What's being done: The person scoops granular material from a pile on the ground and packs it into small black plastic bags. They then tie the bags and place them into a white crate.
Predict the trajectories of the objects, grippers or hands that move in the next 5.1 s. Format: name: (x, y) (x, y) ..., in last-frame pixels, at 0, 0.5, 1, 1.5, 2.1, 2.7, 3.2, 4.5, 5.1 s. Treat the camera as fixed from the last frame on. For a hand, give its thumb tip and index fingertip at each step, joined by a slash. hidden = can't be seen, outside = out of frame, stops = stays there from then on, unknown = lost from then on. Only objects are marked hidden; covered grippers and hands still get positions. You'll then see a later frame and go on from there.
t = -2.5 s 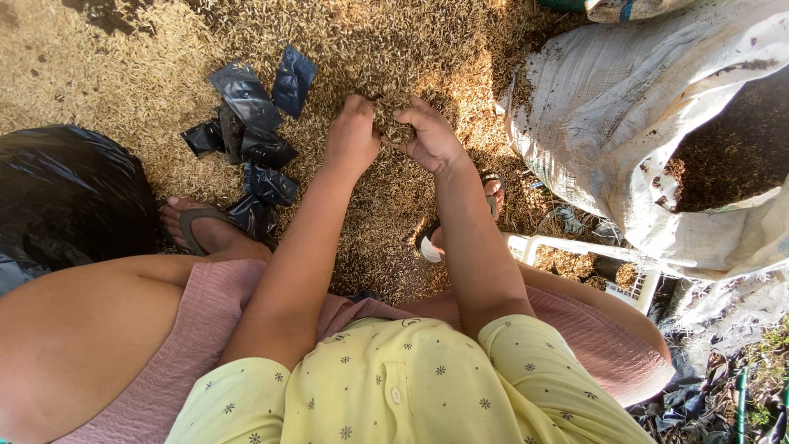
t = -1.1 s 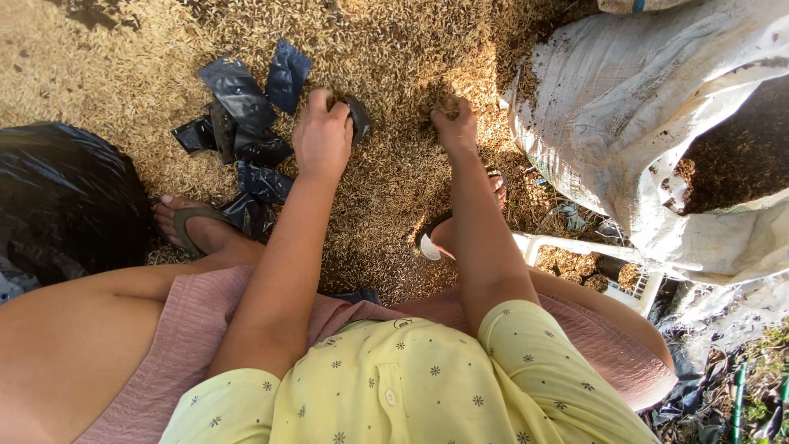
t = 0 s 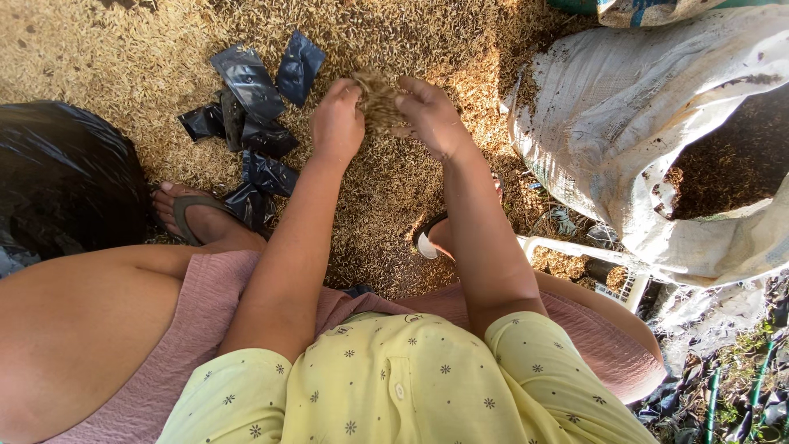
small black plastic bag: (367, 99) (366, 109) (373, 113) (375, 117) (366, 115) (369, 120) (363, 119) (379, 108) (360, 115)
left hand: (352, 115)/(359, 95) (352, 99)/(353, 88) (358, 114)/(349, 106) (371, 99)/(368, 105) (360, 117)/(347, 103) (352, 120)/(364, 107) (352, 127)/(360, 100) (372, 95)/(370, 98) (363, 146)/(362, 136)
right hand: (398, 98)/(397, 82) (387, 119)/(375, 107) (390, 121)/(394, 107) (373, 123)/(374, 118) (426, 125)/(450, 113) (423, 110)/(406, 107) (371, 129)/(367, 116) (391, 116)/(388, 103) (406, 134)/(410, 125)

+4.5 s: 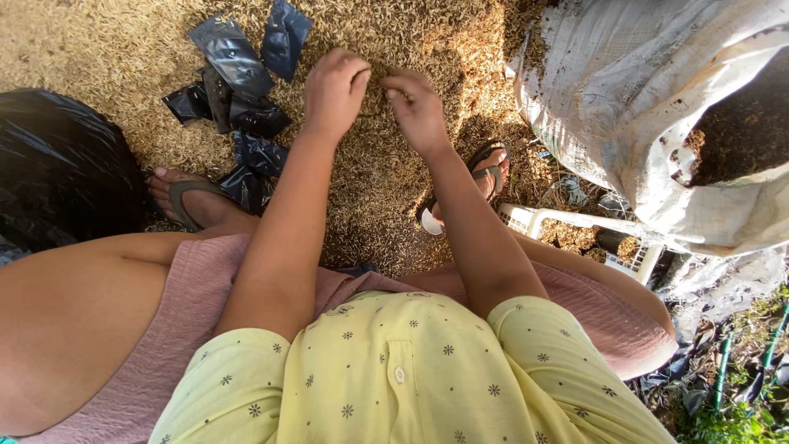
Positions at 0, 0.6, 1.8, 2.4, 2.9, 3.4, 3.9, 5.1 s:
small black plastic bag: (376, 84) (357, 92) (352, 97) (358, 98) (359, 92) (605, 108) (592, 259) (575, 240)
left hand: (368, 70)/(367, 73) (361, 125)/(359, 115) (348, 101)/(333, 102) (354, 94)/(331, 105) (353, 87)/(349, 73) (338, 54)/(325, 28) (286, 106)/(278, 90) (296, 136)/(277, 135)
right hand: (389, 92)/(385, 78) (405, 110)/(409, 101) (356, 96)/(364, 80) (361, 104)/(376, 83) (377, 88)/(372, 81) (644, 104)/(632, 104) (605, 268)/(596, 268) (581, 255)/(574, 259)

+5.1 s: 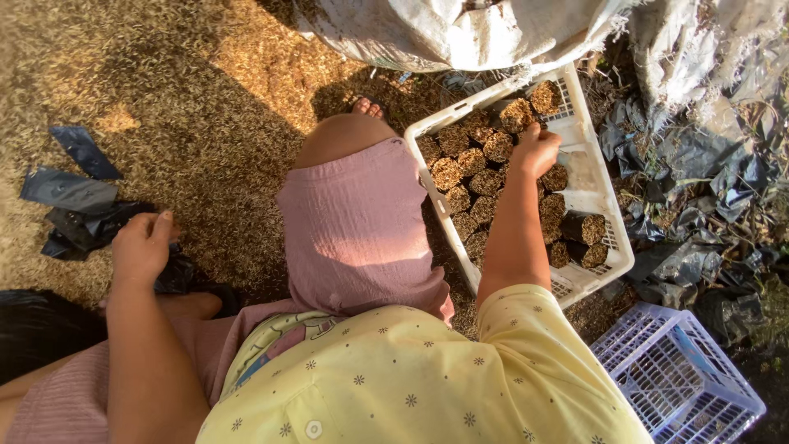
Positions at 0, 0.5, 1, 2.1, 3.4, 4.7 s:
small black plastic bag: (514, 117) (537, 134) stops
small black plastic bag: (85, 152) (85, 152) (86, 154) outside outside outside
left hand: (170, 217)/(166, 224) (163, 203)/(149, 197) (168, 175)/(140, 159) (18, 176)/outside outside (44, 216)/outside
right hand: (535, 126)/(533, 134) (534, 1)/outside (207, 106)/(214, 87) (45, 270)/outside (44, 208)/(32, 181) (70, 199)/(49, 192)

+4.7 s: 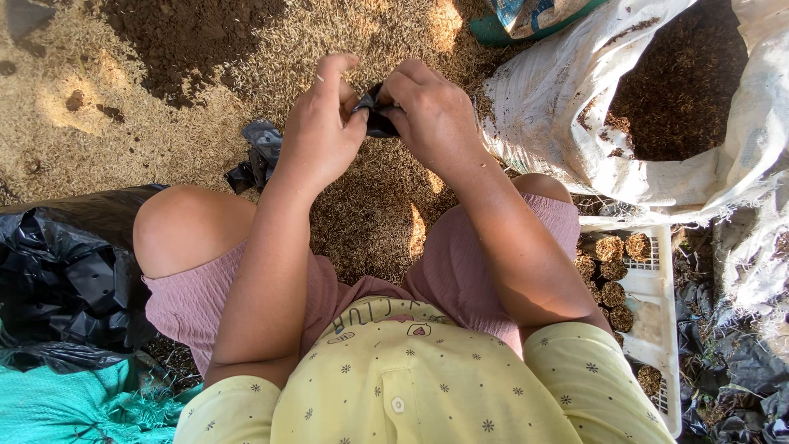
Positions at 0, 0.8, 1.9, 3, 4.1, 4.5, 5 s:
small black plastic bag: (375, 112) (370, 119) (379, 110) (371, 102) (378, 78) (378, 114) (348, 113)
left hand: (361, 113)/(352, 63) (364, 112)/(361, 68) (368, 112)/(358, 79) (356, 116)/(344, 61) (359, 78)/(358, 91) (362, 102)/(364, 108) (327, 106)/(337, 103)
right hand: (389, 110)/(391, 100) (373, 110)/(376, 98) (401, 103)/(398, 82) (396, 99)/(393, 80) (370, 126)/(372, 117) (382, 147)/(379, 133) (367, 96)/(367, 92)

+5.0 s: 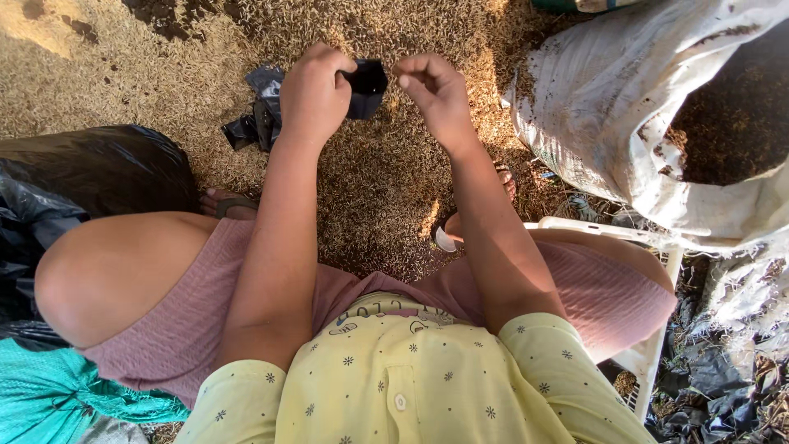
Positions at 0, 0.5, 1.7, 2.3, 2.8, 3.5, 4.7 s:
small black plastic bag: (364, 88) (403, 32) (454, 183) (449, 180) (473, 177) (453, 196) (356, 113)
left hand: (338, 75)/(351, 73) (363, 33)/(357, 4) (387, 178)/(378, 179) (384, 178)/(376, 188) (418, 195)/(412, 164) (406, 174)/(394, 180) (349, 117)/(345, 115)
right hand: (394, 76)/(394, 70) (404, 57)/(419, 55) (434, 243)/(437, 196) (422, 251)/(423, 220) (484, 224)/(462, 191) (419, 224)/(428, 185) (368, 120)/(364, 123)

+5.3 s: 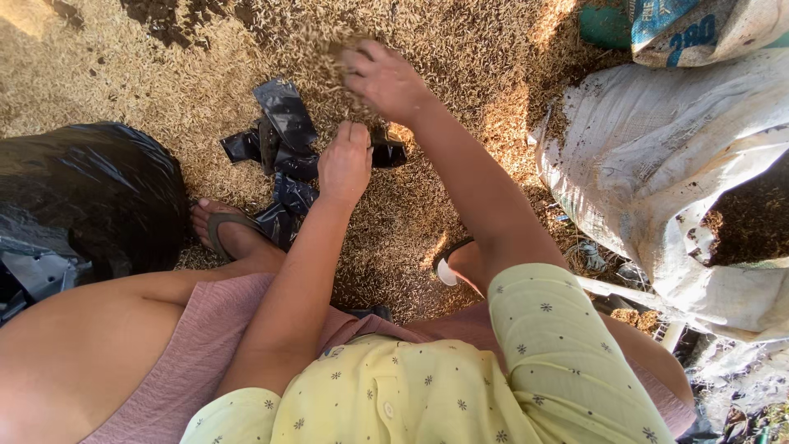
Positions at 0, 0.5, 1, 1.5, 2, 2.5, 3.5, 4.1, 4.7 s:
left hand: (367, 152)/(360, 140) (380, 150)/(371, 145) (376, 155)/(383, 145) (375, 154)/(382, 142) (376, 155)/(379, 140) (373, 164)/(377, 135) (387, 157)/(381, 154) (380, 161)/(381, 139) (375, 156)/(383, 137)
right hand: (355, 93)/(345, 79) (518, 127)/(533, 124) (496, 117)/(487, 124) (417, 78)/(432, 45) (433, 95)/(444, 69) (402, 157)/(394, 135) (396, 132)/(400, 131) (511, 165)/(533, 157) (474, 164)/(488, 158)

